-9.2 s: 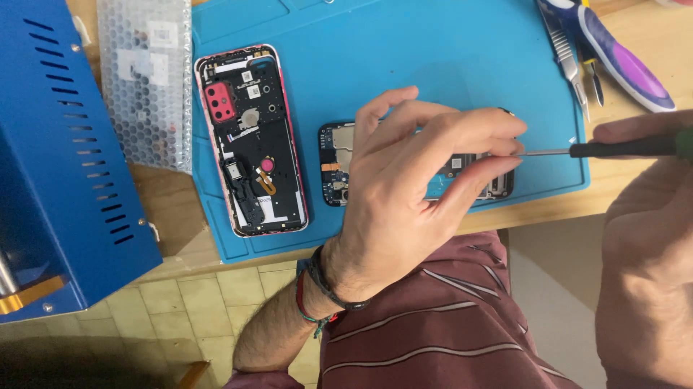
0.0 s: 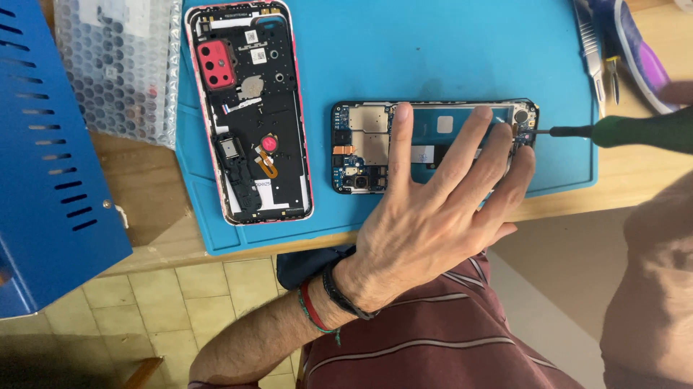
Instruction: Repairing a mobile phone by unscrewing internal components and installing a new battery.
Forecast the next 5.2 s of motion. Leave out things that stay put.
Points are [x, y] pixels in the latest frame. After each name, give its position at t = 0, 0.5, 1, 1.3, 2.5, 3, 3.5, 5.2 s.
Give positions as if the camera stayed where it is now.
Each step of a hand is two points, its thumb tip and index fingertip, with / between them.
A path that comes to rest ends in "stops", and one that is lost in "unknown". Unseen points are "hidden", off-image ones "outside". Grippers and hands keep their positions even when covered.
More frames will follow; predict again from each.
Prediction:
green-handled screwdriver: hidden [631, 129] [578, 40] outside outside stops
open phone chassis with circuit boards: [435, 148] [433, 148] [429, 147] [428, 147] [498, 134] [495, 140] [507, 142] [502, 179]
left hand: [515, 210]/[523, 152] [513, 212]/[522, 151] [510, 204]/[513, 159] [506, 205]/[511, 163] [534, 177]/[538, 72] [509, 210]/[555, 95] [512, 202]/[551, 94] [542, 81]/[518, 139]

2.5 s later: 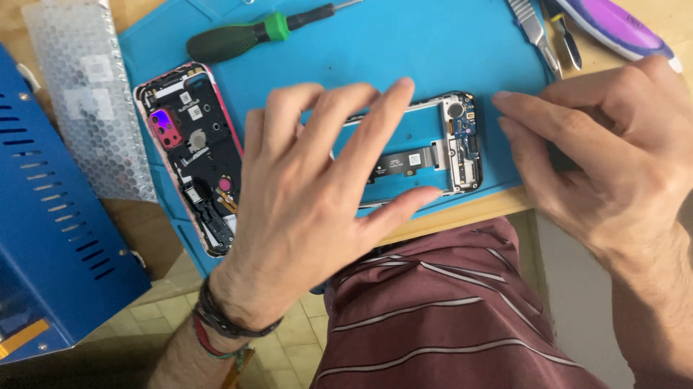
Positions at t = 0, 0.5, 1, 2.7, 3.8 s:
open phone chassis with circuit boards: [388, 155] [401, 155] [415, 155] [405, 198] [416, 200]
left hand: [448, 188]/[403, 87] [453, 217]/[449, 97] [457, 208]/[433, 102] [438, 83]/[419, 152] [434, 95]/[413, 155]
right hand: [510, 100]/[503, 95] [502, 106]/[489, 98] [504, 116]/[491, 112] [505, 115]/[486, 112] [507, 114]/[492, 131]

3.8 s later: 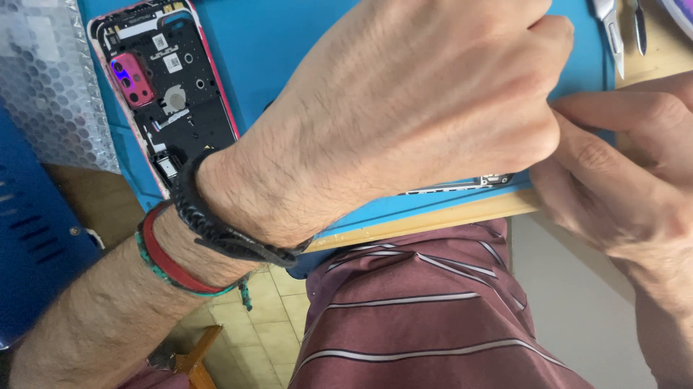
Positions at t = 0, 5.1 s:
right hand: [550, 94]/[530, 113] [538, 93]/[521, 98]

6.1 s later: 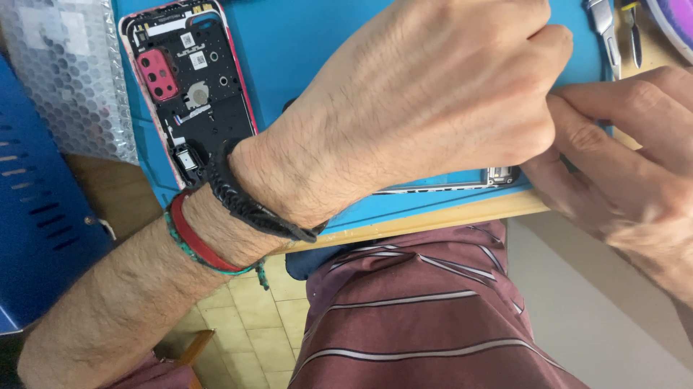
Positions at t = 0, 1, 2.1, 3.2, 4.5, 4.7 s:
open phone chassis with circuit boards: [433, 184] [415, 138] [424, 139] [426, 139] [397, 142] [396, 142]
left hand: [481, 62]/[464, 126] [430, 196]/[408, 72] [428, 207]/[434, 79] [430, 201]/[429, 81] [359, 207]/[302, 108] [358, 205]/[301, 111]
right hand: [531, 100]/[528, 97] [541, 101]/[521, 79] [540, 105]/[531, 77] [541, 103]/[512, 82] [506, 61]/[504, 63] [505, 50]/[507, 67]

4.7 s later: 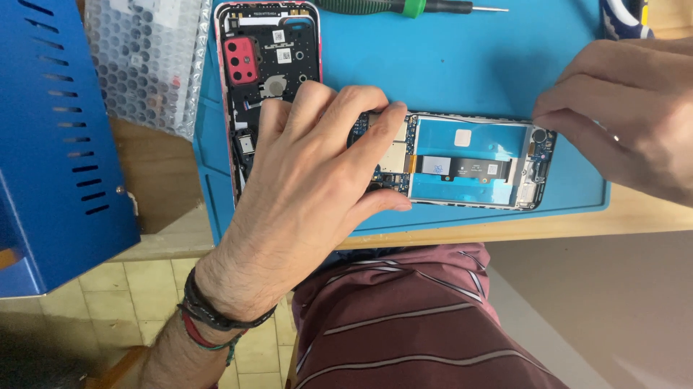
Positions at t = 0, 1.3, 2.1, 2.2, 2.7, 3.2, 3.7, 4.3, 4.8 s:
right hand: [544, 100]/[543, 114] [548, 113]/[540, 112] [512, 102]/[511, 114] [520, 109]/[515, 116] [514, 104]/[511, 114] [491, 101]/[488, 111] [461, 99]/[454, 110] [418, 98]/[421, 110] [413, 99]/[416, 110]

